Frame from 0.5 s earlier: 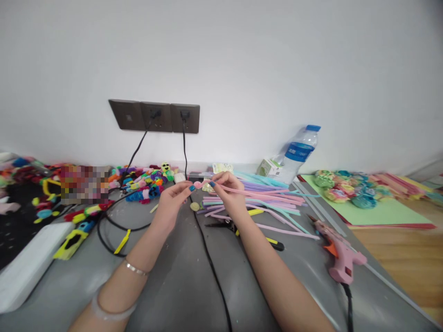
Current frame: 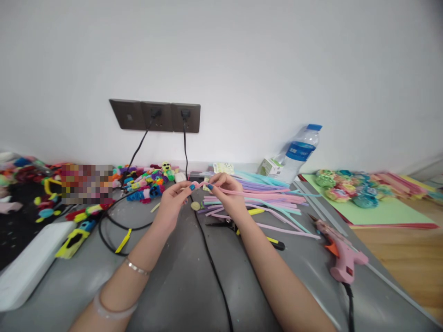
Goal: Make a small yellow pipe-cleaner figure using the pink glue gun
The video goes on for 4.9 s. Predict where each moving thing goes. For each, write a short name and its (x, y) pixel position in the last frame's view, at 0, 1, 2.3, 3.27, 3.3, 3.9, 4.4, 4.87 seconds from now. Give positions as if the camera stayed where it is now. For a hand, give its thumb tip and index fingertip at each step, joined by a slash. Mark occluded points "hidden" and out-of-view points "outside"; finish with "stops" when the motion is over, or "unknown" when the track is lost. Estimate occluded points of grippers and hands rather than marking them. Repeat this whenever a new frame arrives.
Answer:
pink pipe cleaner: (242, 193) (232, 179) (233, 179) (235, 180) (236, 180) (239, 182) (240, 183) (242, 185)
left hand: (196, 187)/(194, 184) (208, 200)/(204, 202) (209, 204)/(204, 207) (207, 198)/(203, 204) (206, 197)/(203, 202) (200, 189)/(197, 189) stops

